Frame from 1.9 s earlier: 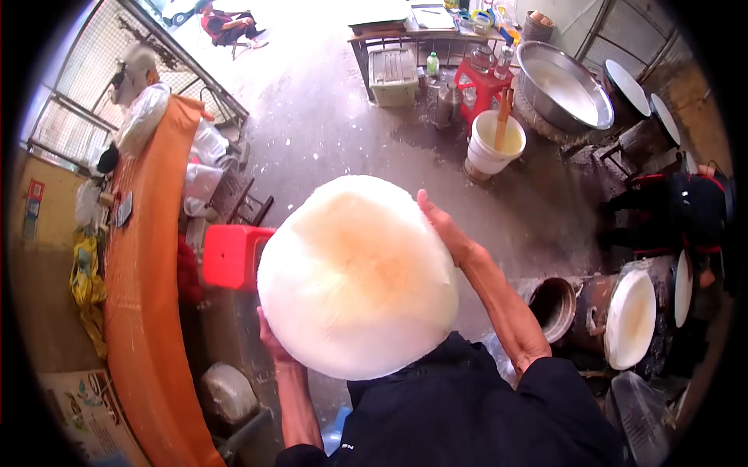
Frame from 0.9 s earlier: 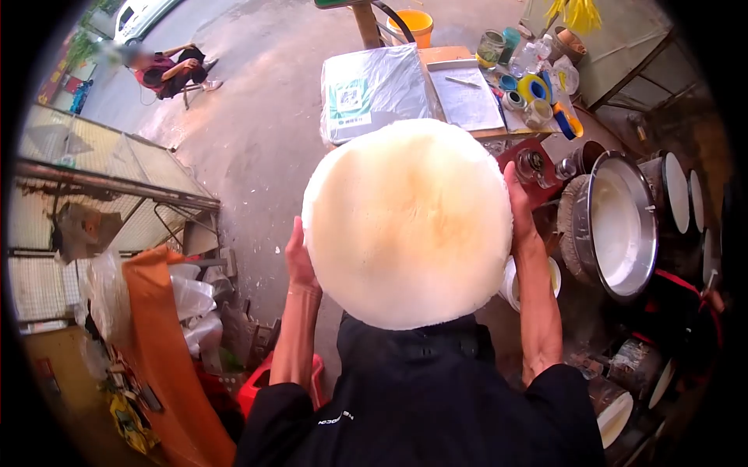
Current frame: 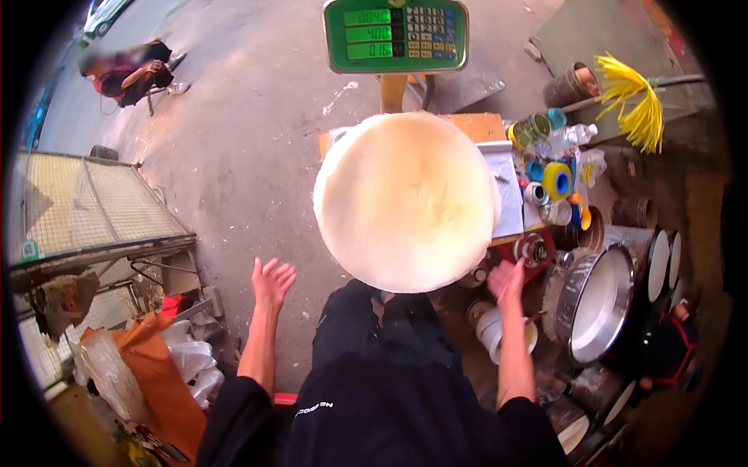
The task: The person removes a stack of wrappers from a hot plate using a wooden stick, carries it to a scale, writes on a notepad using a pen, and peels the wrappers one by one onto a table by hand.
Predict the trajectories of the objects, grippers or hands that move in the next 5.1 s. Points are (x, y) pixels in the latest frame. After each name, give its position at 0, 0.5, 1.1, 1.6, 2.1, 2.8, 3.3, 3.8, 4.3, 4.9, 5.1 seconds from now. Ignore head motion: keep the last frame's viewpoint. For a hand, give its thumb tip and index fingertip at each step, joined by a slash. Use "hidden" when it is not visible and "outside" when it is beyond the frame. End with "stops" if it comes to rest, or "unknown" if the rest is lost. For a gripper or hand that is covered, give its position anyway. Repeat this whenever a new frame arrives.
stack of round wrappers: (406, 201) (406, 201) (406, 202) (402, 206) (393, 233) (422, 395) outside outside outside outside outside
left hand: (258, 258)/(279, 260) (292, 301)/(308, 306) (309, 199)/(330, 199) (309, 183)/(339, 179) (309, 181)/(340, 188) (434, 373)/(440, 361) outside outside outside outside outside
right hand: (520, 258)/(502, 267) (482, 291)/(467, 302) (502, 181)/(470, 181) (506, 196)/(472, 192) (485, 246)/(452, 234) (468, 457)/(461, 430) outside outside outside outside outside

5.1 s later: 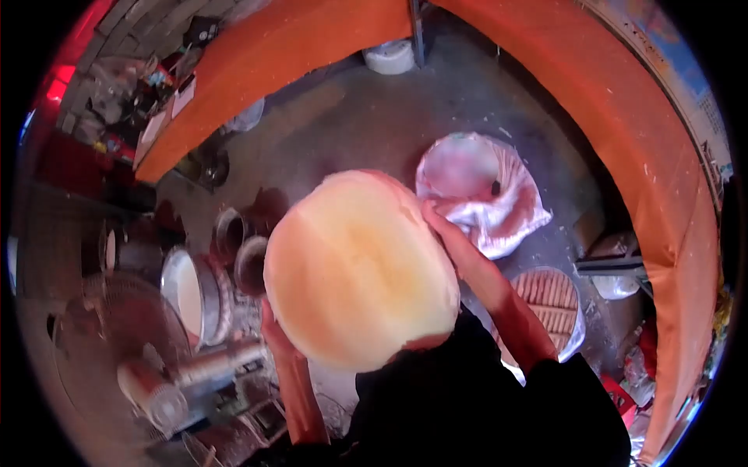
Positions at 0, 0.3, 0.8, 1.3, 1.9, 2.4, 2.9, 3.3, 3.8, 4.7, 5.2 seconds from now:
stack of round wrappers: (361, 270) (324, 166) (347, 53) (379, 4) outside stops
black pen: hidden hidden hidden hidden hidden hidden hidden hidden (157, 85) (149, 111) (140, 119)
left hand: (262, 297)/(287, 275) (236, 167)/(259, 155) (284, 32)/(302, 33) outside outside (343, 17)/(348, 23) (310, 89)/(315, 94) (277, 106)/(284, 111) (210, 121)/(219, 119) (155, 132)/(149, 135) (156, 129)/(152, 133)
right hand: (428, 200)/(399, 211) (367, 87)/(348, 106) outside/(371, 8) outside outside outside (324, 9)/(324, 8) (300, 25)/(302, 22) (205, 60)/(214, 59) (162, 110)/(160, 110) (146, 125)/(148, 125)

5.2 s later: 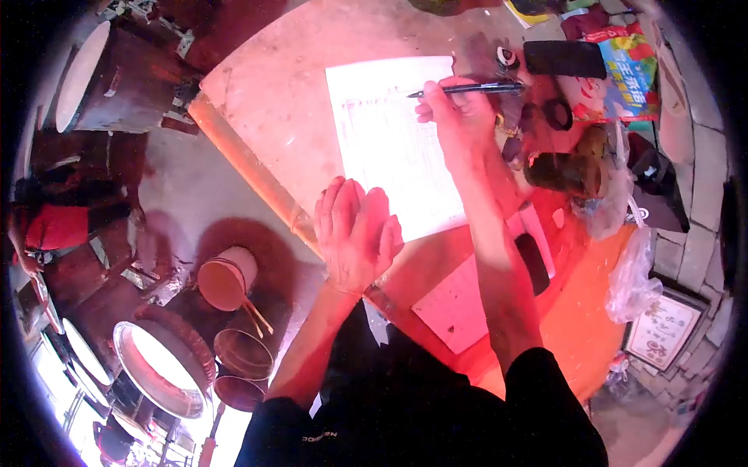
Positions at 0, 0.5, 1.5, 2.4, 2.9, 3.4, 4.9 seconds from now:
black pen: (467, 89) (434, 93) (432, 95) (487, 125) (510, 202) hidden hidden
left hand: (387, 222)/(370, 193) (386, 217)/(367, 190) (387, 216)/(368, 187) (385, 224)/(369, 191) (374, 318)/(376, 305) (457, 439)/(464, 436) (545, 429)/(542, 428)
right hand: (427, 88)/(433, 86) (404, 99)/(411, 91) (402, 99)/(411, 93) (456, 145)/(462, 137) (440, 379)/(448, 368) (461, 446)/(466, 443) (492, 465)/(492, 463)

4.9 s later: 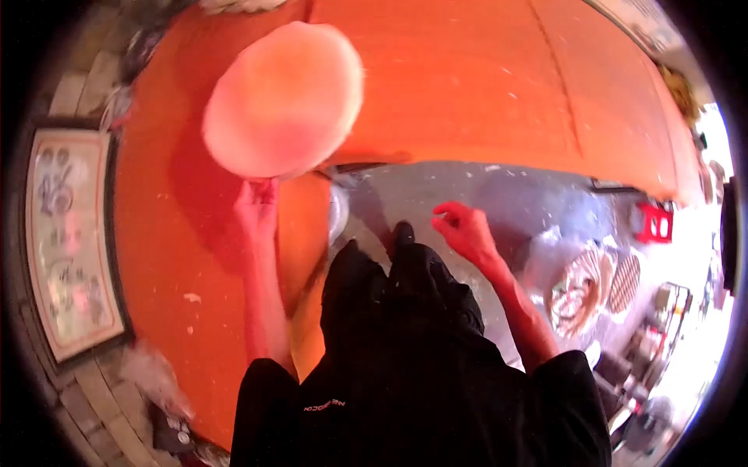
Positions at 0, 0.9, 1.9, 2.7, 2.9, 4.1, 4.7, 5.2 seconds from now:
stack of round wrappers: (283, 102) (245, 90) (244, 84) (263, 100) (258, 82) (284, 102) (270, 64) (258, 76)
thin round wrapper: hidden hidden (276, 98) (282, 77) (409, 1) (412, 12) stops
thin round wrapper: hidden hidden hidden hidden hidden (281, 37) outside outside
left hand: (247, 180)/(256, 173) (234, 145)/(242, 137) (229, 132)/(231, 130) (236, 157)/(236, 152) (228, 152)/(230, 142) (243, 166)/(245, 161) (241, 111)/(237, 109) (235, 127)/(234, 126)
right hand: (435, 219)/(436, 210) (263, 144)/(261, 113) (251, 120)/(255, 110) (291, 41)/(291, 41) outside outside (274, 87)/(271, 76) (262, 109)/(266, 108)

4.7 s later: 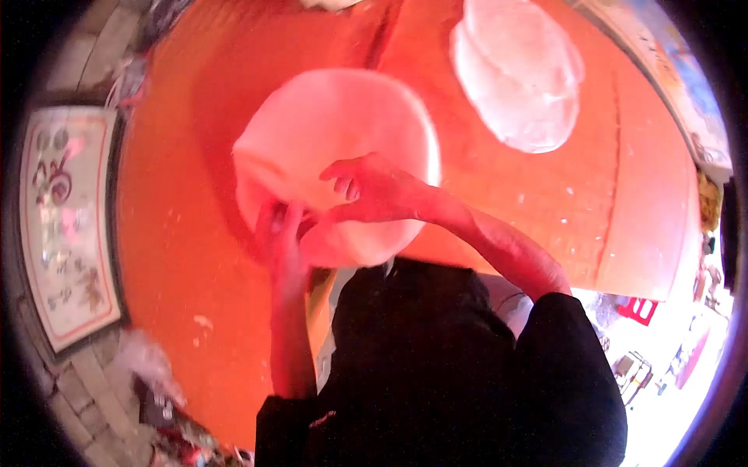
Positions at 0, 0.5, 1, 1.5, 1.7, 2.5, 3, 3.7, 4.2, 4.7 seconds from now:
stack of round wrappers: (337, 163) (326, 176) (333, 182) (338, 166) (344, 157) (342, 164) (334, 173) (338, 170) (335, 168) (331, 172)
thin round wrapper: hidden (311, 171) (338, 136) outside (503, 1) stops
thin round wrapper: hidden hidden hidden hidden hidden hidden (339, 160) (508, 99) (510, 110) (510, 110)
thin round wrapper: hidden hidden hidden hidden hidden hidden hidden hidden (336, 149) (338, 164)
left hand: (289, 208)/(281, 191) (279, 222)/(276, 213) (273, 243)/(271, 221) (272, 235)/(276, 210) (290, 217)/(281, 193) (276, 228)/(273, 207) (279, 223)/(273, 210) (269, 236)/(268, 220) (294, 196)/(294, 191) (275, 215)/(274, 210)
right hand: (340, 208)/(334, 175) (317, 216)/(319, 204) (317, 147)/(326, 145) (537, 37)/(543, 42) (367, 159)/(366, 151) (607, 123)/(625, 115) (331, 189)/(325, 171) (588, 117)/(589, 109) (328, 195)/(325, 175) (294, 227)/(295, 206)

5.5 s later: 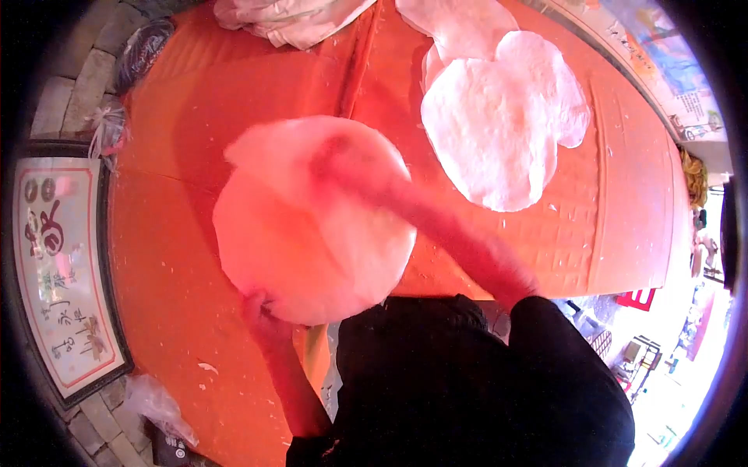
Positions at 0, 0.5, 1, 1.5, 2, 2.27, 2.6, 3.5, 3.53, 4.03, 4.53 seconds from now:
stack of round wrappers: (313, 228) (315, 219) (313, 220) (320, 213) (314, 210) (310, 214) (303, 222) stops
thin round wrapper: (321, 181) (412, 27) (401, 57) stops
thin round wrapper: hidden hidden (312, 180) (428, 5) (412, 19) stops
left hand: (268, 293)/(262, 280) (271, 294)/(270, 284) (251, 275)/(255, 259) (266, 306)/(273, 300) (279, 299)/(283, 286) (275, 283)/(274, 280) (271, 288)/(271, 287) (278, 282)/(276, 277) (279, 282)/(276, 276) (272, 279)/(280, 274) (270, 273)/(277, 268)
right hand: (304, 175)/(301, 171) (485, 39)/(487, 41) (327, 214)/(316, 201) outside (398, 55)/(390, 51) (307, 280)/(295, 250) (300, 279)/(300, 270) (289, 275)/(295, 267) (287, 276)/(292, 267) (286, 274)/(280, 247) (287, 280)/(284, 258)

